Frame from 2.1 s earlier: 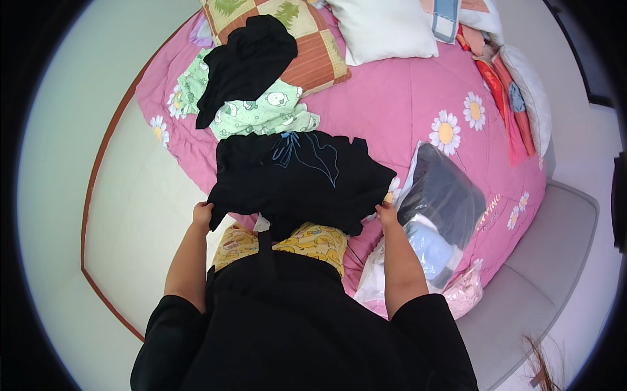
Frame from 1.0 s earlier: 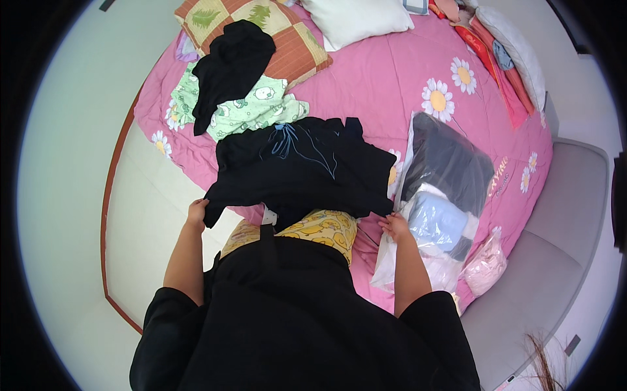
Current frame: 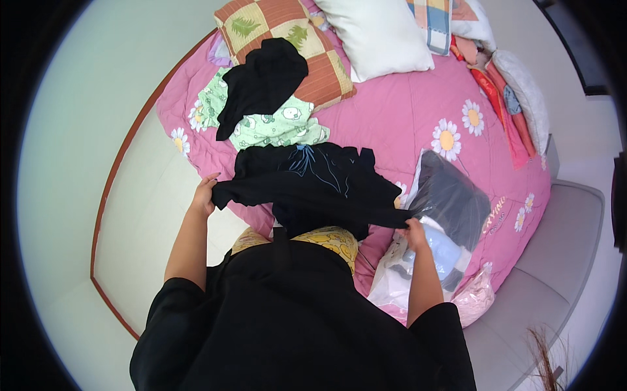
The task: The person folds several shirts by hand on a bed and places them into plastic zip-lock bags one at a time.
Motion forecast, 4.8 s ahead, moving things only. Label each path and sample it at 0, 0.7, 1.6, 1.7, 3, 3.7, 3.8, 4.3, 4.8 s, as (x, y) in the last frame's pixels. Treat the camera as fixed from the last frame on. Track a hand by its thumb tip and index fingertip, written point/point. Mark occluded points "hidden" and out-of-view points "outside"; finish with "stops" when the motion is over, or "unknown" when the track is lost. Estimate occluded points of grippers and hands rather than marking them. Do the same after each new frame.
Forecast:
black T-shirt with blue butterfly print: (310, 186) (319, 149) (294, 164) (297, 166) (300, 155) (297, 166) (299, 166) (304, 149) (294, 134)
left hand: (215, 181)/(218, 173) (212, 155)/(215, 153) (311, 139)/(311, 121) (311, 140)/(312, 128) (293, 123)/(290, 117) (299, 129)/(298, 125) (299, 129)/(297, 125) (285, 121)/(285, 110) (262, 104)/(257, 96)
right hand: (406, 220)/(403, 218) (462, 135)/(459, 135) (317, 118)/(322, 125) (316, 122)/(319, 128) (324, 126)/(328, 116) (308, 149)/(314, 134) (310, 144)/(314, 135) (345, 135)/(340, 135) (359, 141)/(357, 133)

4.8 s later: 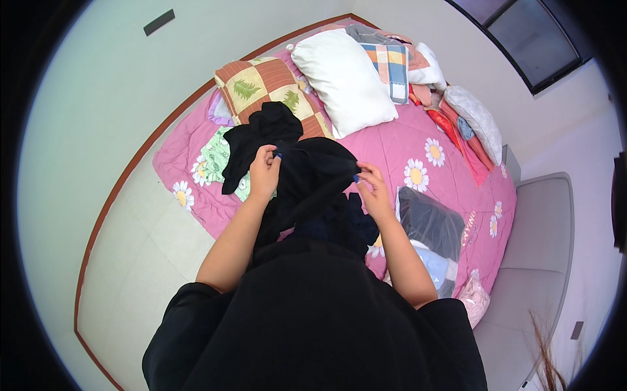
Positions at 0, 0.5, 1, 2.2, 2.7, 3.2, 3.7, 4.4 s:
black T-shirt with blue butterfly print: (310, 181) (314, 205) (314, 204) (316, 204) (319, 195) (315, 199) (315, 203) (310, 208)
left hand: (280, 158)/(275, 150) (317, 177)/(310, 168) (317, 178)/(314, 170) (317, 187)/(315, 172) (305, 201)/(305, 188) (300, 213)/(298, 201) (299, 218)/(297, 208) (300, 227)/(298, 216)
right hand: (360, 181)/(358, 176) (327, 187)/(326, 181) (328, 187)/(325, 183) (325, 186)/(326, 180) (340, 175)/(339, 163) (330, 176)/(330, 172) (331, 194)/(335, 191) (312, 219)/(307, 207)

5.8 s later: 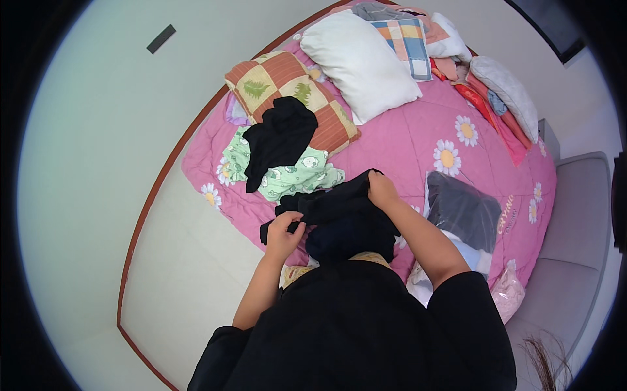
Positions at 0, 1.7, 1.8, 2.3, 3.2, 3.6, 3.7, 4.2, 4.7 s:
black T-shirt with blue butterfly print: (336, 205) (341, 208) (340, 207) (340, 205) (344, 204) (352, 199) (358, 199) (351, 204) (359, 217)
left hand: (302, 223)/(299, 216) (310, 214)/(308, 205) (310, 214)/(307, 204) (299, 206)/(295, 197) (305, 197)/(302, 187) (307, 201)/(305, 192) (313, 201)/(311, 191) (389, 236)/(388, 227) (424, 242)/(426, 235)
right hand: (370, 187)/(370, 181) (341, 239)/(341, 223) (342, 231)/(342, 219) (362, 212)/(361, 205) (368, 208)/(369, 206) (406, 198)/(406, 191) (410, 198)/(405, 191) (425, 174)/(417, 175) (415, 177)/(413, 172)

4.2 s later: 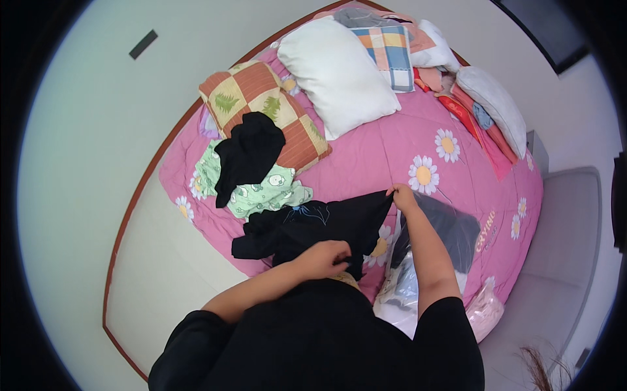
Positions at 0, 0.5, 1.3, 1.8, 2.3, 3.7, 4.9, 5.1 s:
black T-shirt with blue butterfly print: (315, 225) (325, 237) (321, 237) (309, 238) (298, 238) (281, 252) (275, 250) (274, 250)
left hand: (344, 267)/(343, 257) (390, 264)/(393, 256) (295, 253)/(298, 244) (281, 260)/(280, 256) (250, 259)/(240, 258) (266, 276)/(258, 271) (257, 235)/(252, 231) (257, 235)/(253, 233)
right hand: (393, 194)/(385, 195) (385, 195)/(383, 190) (360, 262)/(360, 253) (338, 252)/(337, 248) (322, 257)/(317, 248) (280, 214)/(271, 208) (260, 227)/(256, 223) (260, 230)/(251, 226)

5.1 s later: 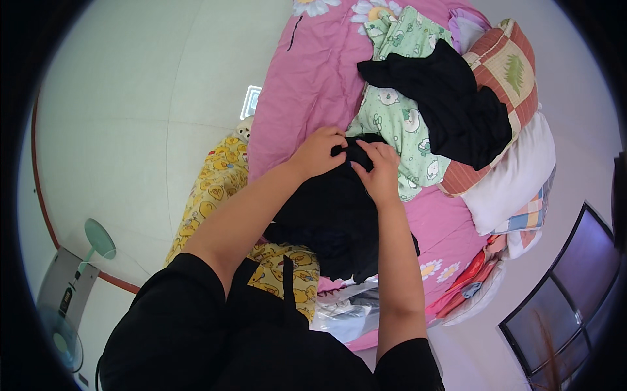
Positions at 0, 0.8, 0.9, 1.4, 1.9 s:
black T-shirt with blue butterfly print: (338, 200) (340, 200) (339, 203) (356, 214) (364, 191)
left hand: (344, 156)/(343, 146) (344, 151)/(349, 139) (343, 153)/(349, 140) (345, 173)/(351, 162) (356, 123)/(358, 111)
right hand: (358, 163)/(362, 148) (359, 161)/(367, 149) (367, 166)/(375, 153) (395, 169)/(398, 159) (406, 121)/(412, 111)

